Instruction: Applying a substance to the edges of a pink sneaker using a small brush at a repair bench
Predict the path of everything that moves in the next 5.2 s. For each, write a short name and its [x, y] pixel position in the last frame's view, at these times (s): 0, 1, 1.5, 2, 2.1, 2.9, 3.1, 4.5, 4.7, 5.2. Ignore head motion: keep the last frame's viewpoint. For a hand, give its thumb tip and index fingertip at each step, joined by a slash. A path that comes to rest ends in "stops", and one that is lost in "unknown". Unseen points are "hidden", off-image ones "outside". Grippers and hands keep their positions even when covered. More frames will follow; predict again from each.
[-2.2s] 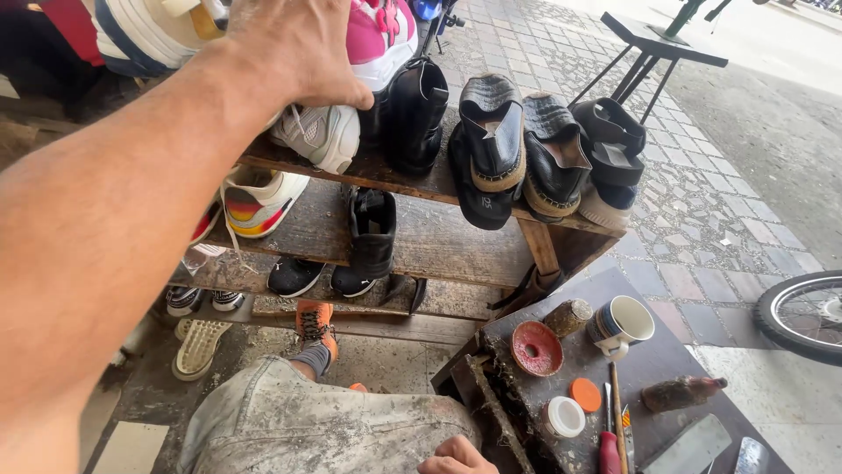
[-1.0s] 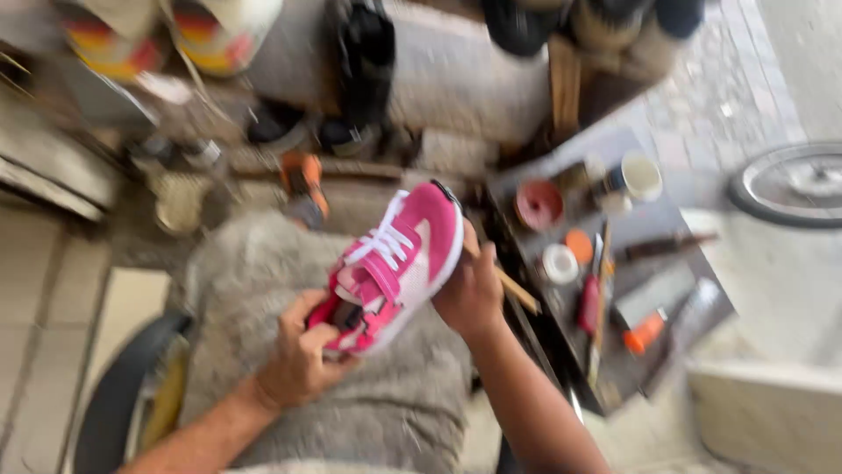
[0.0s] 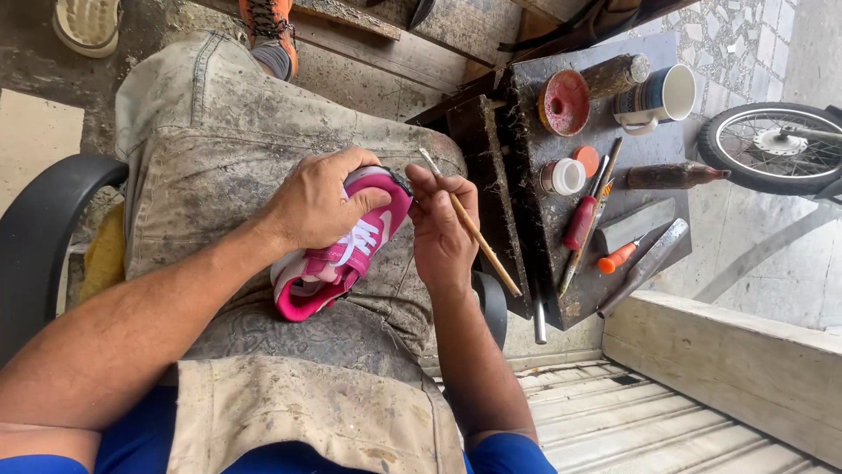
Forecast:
pink and white sneaker: [345, 248] [343, 242] [345, 175] [339, 156] [349, 154] [363, 211] [348, 227] [376, 195] [377, 195] [414, 149]
small wooden-handled brush: [470, 224] [447, 233] [436, 238] [450, 226] [455, 226] [453, 229] [442, 236] [544, 257] [567, 265] [554, 265]
left hand: [389, 189]/[379, 168] [331, 203]/[359, 189] [357, 191]/[312, 141] [345, 168]/[303, 111] [351, 172]/[316, 112] [362, 265]/[344, 187] [370, 251]/[329, 164] [430, 241]/[435, 229] [427, 241]/[432, 230] [410, 164]/[414, 138]
right hand: [445, 197]/[445, 182] [397, 253]/[405, 199] [399, 227]/[412, 199] [420, 201]/[426, 188] [427, 198]/[430, 187] [435, 197]/[435, 192] [423, 211]/[423, 204] [526, 212]/[534, 212] [549, 225]/[551, 218] [537, 224]/[527, 214]

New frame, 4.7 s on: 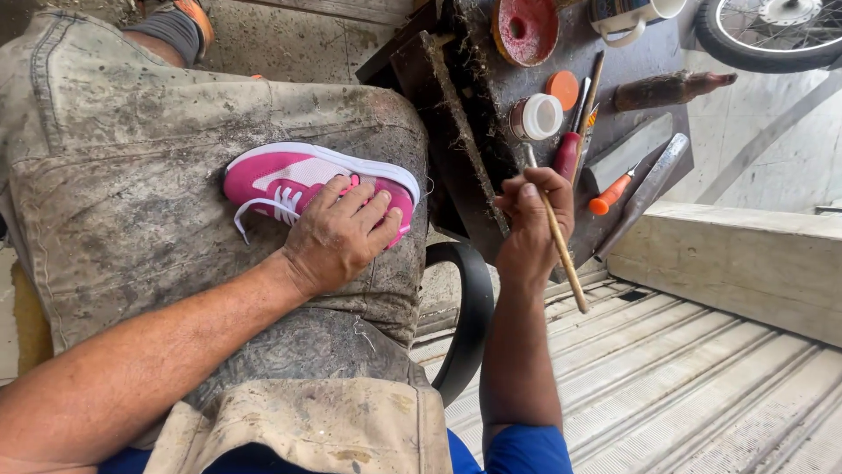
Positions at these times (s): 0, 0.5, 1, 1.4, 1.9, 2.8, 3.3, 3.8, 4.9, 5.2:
pink and white sneaker: [321, 188] [336, 138] [136, 167] [338, 156] [343, 156] [361, 145] [364, 148] [356, 143] [345, 142] [345, 142]
small wooden-handled brush: [555, 229] [539, 236] [348, 124] [610, 215] [640, 212] [627, 141] [605, 173] [533, 205] [471, 192] [464, 195]
left hand: [391, 228]/[394, 215] [338, 156]/[330, 125] [175, 214]/[79, 119] [414, 210]/[418, 204] [404, 212]/[412, 195] [416, 205]/[425, 198] [417, 200]/[422, 196] [416, 198]/[414, 193] [414, 202]/[416, 198] [414, 206]/[417, 203]
right hand: [529, 185]/[530, 175] [514, 191]/[501, 179] [323, 111]/[326, 89] [572, 183]/[557, 162] [595, 178]/[604, 179] [584, 127]/[600, 124] [596, 142]/[588, 150] [477, 185]/[491, 184] [419, 167]/[424, 170] [416, 169]/[420, 174]

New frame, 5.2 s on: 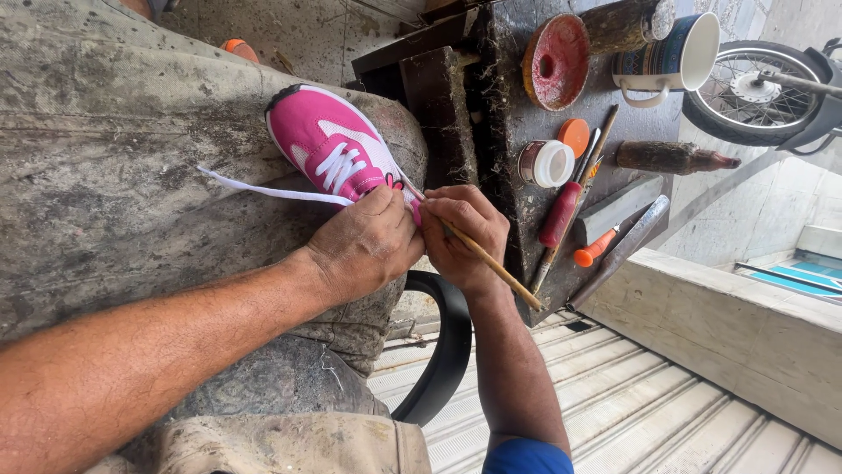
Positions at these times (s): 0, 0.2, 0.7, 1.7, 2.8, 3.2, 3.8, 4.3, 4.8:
small wooden-handled brush: [468, 242] [480, 243] [469, 230] [510, 231] [623, 205] [583, 252] [500, 256] [500, 255] [484, 253]
right hand: [421, 203]/[424, 210] [430, 206]/[433, 211] [417, 192]/[422, 198] [443, 211]/[454, 219] [596, 184]/[611, 184] [580, 219]/[571, 221] [440, 220]/[452, 229] [443, 223]/[450, 237] [433, 215]/[435, 225]

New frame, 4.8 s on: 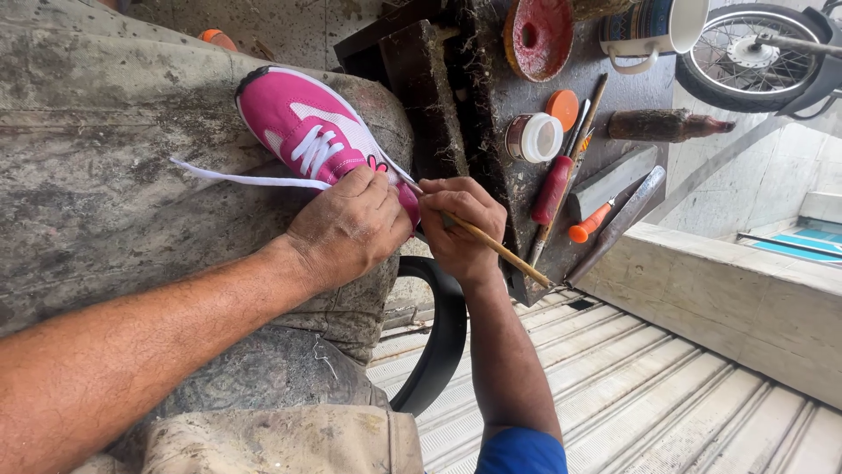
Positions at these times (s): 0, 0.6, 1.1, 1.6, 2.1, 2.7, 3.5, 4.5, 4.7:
pink and white sneaker: [325, 145] [323, 141] [324, 143] [325, 143] [326, 143] [325, 141] [322, 139] [328, 145] [307, 165]
small wooden-handled brush: [474, 230] [464, 207] [479, 218] [480, 225] [483, 230] [492, 233] [464, 216] [621, 223] [650, 252]
right hand: [419, 194]/[422, 204] [404, 173]/[407, 184] [420, 194]/[422, 204] [426, 197]/[426, 207] [425, 198]/[429, 206] [433, 209]/[432, 221] [410, 182]/[412, 193] [539, 200]/[552, 205] [600, 211]/[605, 213]

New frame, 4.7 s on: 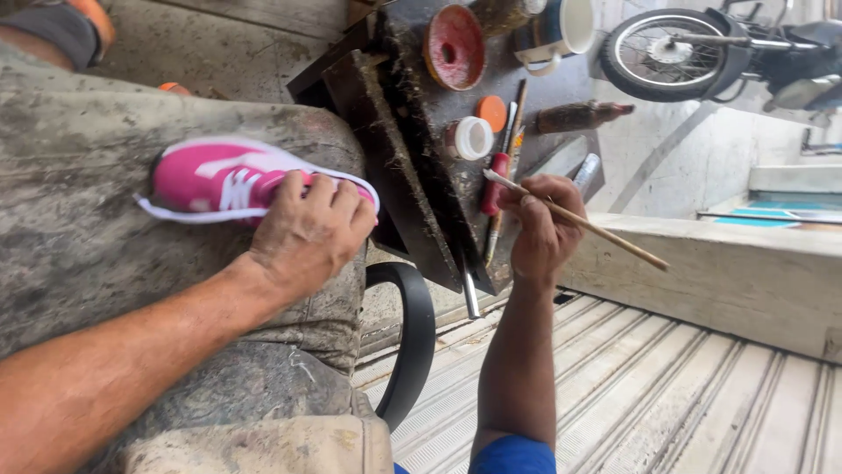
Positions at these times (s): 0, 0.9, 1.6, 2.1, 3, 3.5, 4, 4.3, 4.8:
pink and white sneaker: [261, 182] [256, 186] [258, 191] [253, 191] [249, 188] [251, 189] [239, 188] stops
small wooden-handled brush: [575, 219] [547, 168] [465, 217] [434, 215] [410, 246] [405, 233] [406, 245] [419, 243] [428, 222]
left hand: [351, 216]/[355, 203] [340, 222]/[330, 228] [351, 252]/[332, 232] [350, 246]/[331, 229] [349, 241]/[330, 233] [359, 254]/[330, 232] [344, 232]/[313, 185] [329, 241]/[307, 178] [323, 247]/[307, 156]
right hand: [528, 190]/[533, 191] [521, 154]/[533, 153] [417, 207]/[429, 205] [378, 204]/[388, 207] [365, 209]/[362, 216] [355, 201]/[352, 206] [363, 213]/[363, 218] [367, 218]/[370, 221] [369, 209]/[379, 215]

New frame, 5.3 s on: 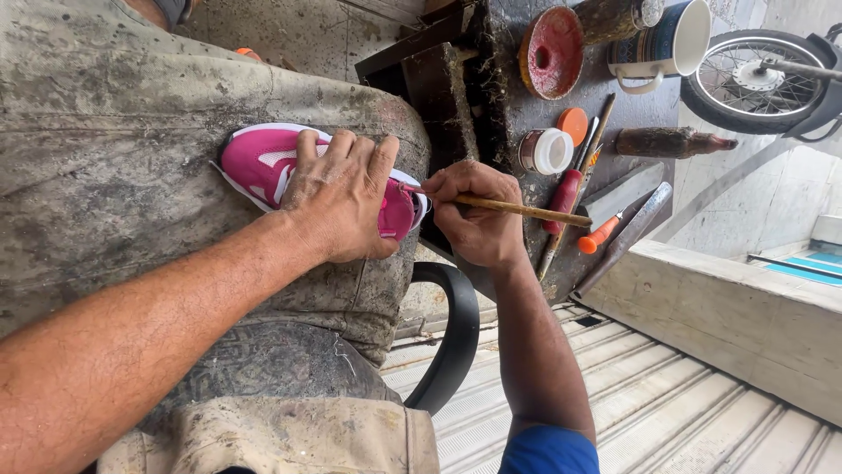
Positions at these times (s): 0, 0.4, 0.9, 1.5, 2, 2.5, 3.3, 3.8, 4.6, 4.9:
pink and white sneaker: [316, 175] [316, 177] [316, 178] [311, 176] [314, 179] [312, 180] [273, 197] [304, 191] stops
small wooden-handled brush: [495, 204] [507, 212] [498, 236] [448, 251] [452, 282] [583, 281] [636, 200] [600, 221] [456, 254] [442, 270]
left hand: [386, 247]/[389, 140] [387, 246]/[389, 140] [384, 245]/[390, 138] [383, 243]/[388, 136] [388, 241]/[385, 139] [381, 255]/[376, 150] [360, 238]/[331, 154] [388, 205]/[349, 152] [374, 203]/[352, 160] [370, 206]/[346, 158]
right hand: [435, 197]/[440, 206] [443, 208]/[452, 217] [435, 215]/[445, 221] [404, 206]/[400, 214] [423, 229]/[421, 240] [527, 235]/[535, 250] [595, 177]/[604, 178] [598, 200]/[599, 212] [427, 213]/[419, 222] [418, 224]/[405, 236]

